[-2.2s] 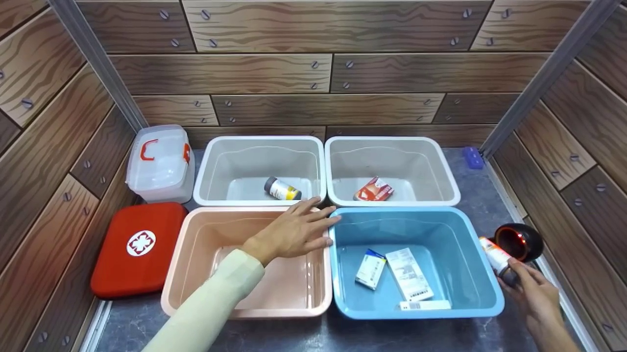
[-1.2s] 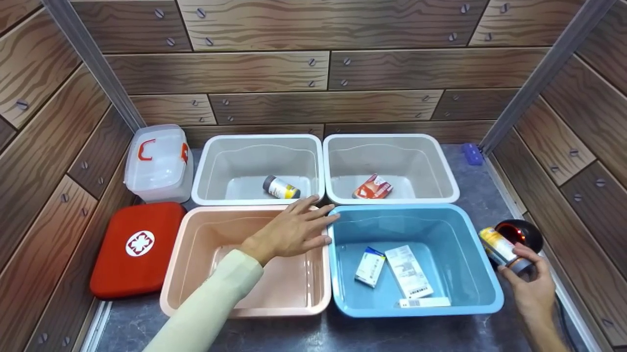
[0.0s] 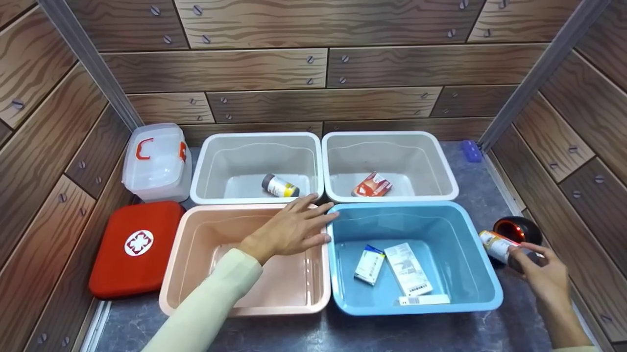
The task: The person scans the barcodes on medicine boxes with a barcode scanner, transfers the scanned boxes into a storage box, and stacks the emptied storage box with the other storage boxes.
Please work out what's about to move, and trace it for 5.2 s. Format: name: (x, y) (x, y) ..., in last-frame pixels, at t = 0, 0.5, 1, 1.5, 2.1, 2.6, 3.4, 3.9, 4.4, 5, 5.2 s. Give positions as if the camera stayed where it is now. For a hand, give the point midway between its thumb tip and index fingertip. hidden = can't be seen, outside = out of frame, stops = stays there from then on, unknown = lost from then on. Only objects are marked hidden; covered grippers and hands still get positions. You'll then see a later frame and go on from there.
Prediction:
medicine bottle with grey cap and yellow-white label: (500, 247) (495, 255) (490, 251) (495, 239) (471, 163) (376, 142) (297, 166) (275, 184) (254, 195) stops
right hand: (512, 249) (502, 256) (497, 257) (508, 246) (484, 167) (388, 144) (309, 166) (292, 177) (326, 176) (375, 221) (372, 241)

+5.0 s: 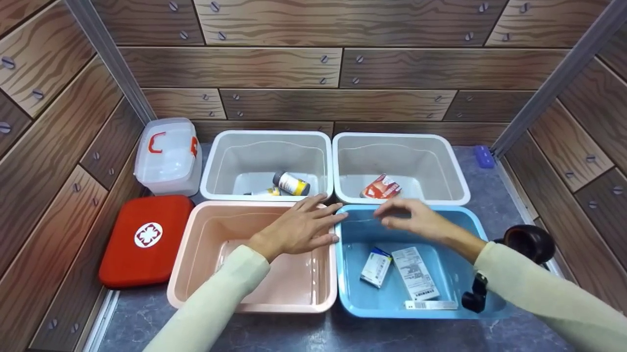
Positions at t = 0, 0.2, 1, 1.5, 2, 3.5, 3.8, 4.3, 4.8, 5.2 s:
small white and blue medicine box: (375, 268) (375, 268) (376, 272) (375, 252) (406, 234) (512, 256) (509, 257) (504, 251) (519, 229) (498, 186)
right hand: (384, 224) (380, 244) (383, 267) (389, 255) (412, 238) (515, 260) (513, 265) (501, 257) (529, 231) (509, 188)

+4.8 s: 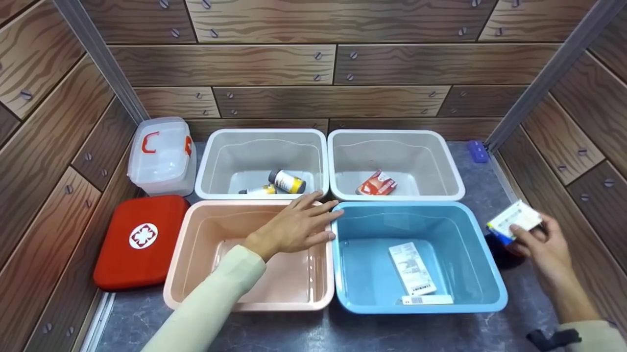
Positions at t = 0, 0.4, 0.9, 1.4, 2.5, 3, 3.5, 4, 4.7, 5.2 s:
small white and blue medicine box: (513, 222) (493, 180) (431, 154) (399, 171) (379, 187) stops
long white medicine box with grey print: (412, 269) (412, 269) (412, 269) (412, 269) (412, 269) (412, 269) (413, 272) (399, 268) (400, 230) (451, 223)
right hand: (523, 224) (503, 182) (441, 156) (407, 168) (405, 216) (409, 255) (400, 269) (398, 258) (410, 229) (458, 214)

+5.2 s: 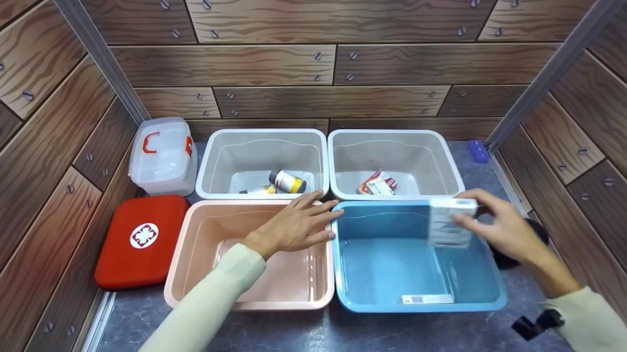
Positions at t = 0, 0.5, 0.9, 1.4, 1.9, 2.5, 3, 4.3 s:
long white medicine box with grey print: (451, 222) (475, 213) (476, 214) (468, 231) (482, 223) (514, 218) (489, 229) (468, 151)
right hand: (458, 214) (493, 219) (486, 225) (480, 223) (499, 225) (527, 232) (493, 245) (486, 165)

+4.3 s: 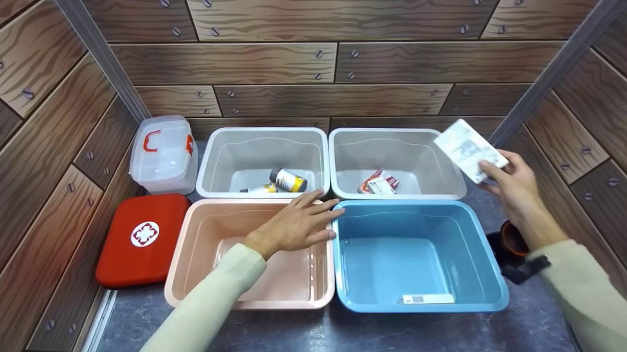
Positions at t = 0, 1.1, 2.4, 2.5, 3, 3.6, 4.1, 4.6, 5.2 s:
long white medicine box with grey print: (470, 151) (373, 164) (358, 173) stops
white and yellow medicine box: (428, 299) (428, 299) (428, 299) (428, 299) (427, 301) (419, 279) (415, 240) (419, 234) (505, 215)
right hand: (489, 164) (396, 165) (397, 292) (406, 298) (418, 303) (413, 269) (418, 249) (426, 235) (512, 218)

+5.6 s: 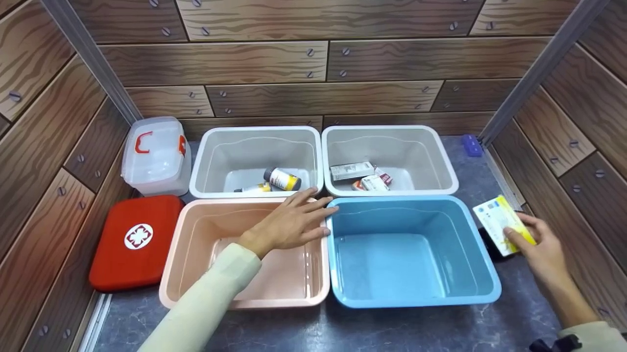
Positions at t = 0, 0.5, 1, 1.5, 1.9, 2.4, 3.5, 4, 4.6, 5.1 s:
white and yellow medicine box: (504, 226) (490, 235) (490, 233) (496, 193) (460, 166) (415, 159) (397, 161) (397, 170) stops
right hand: (511, 225) (495, 239) (497, 235) (503, 195) (465, 168) (426, 160) (416, 161) (441, 168) (483, 226) (486, 247)

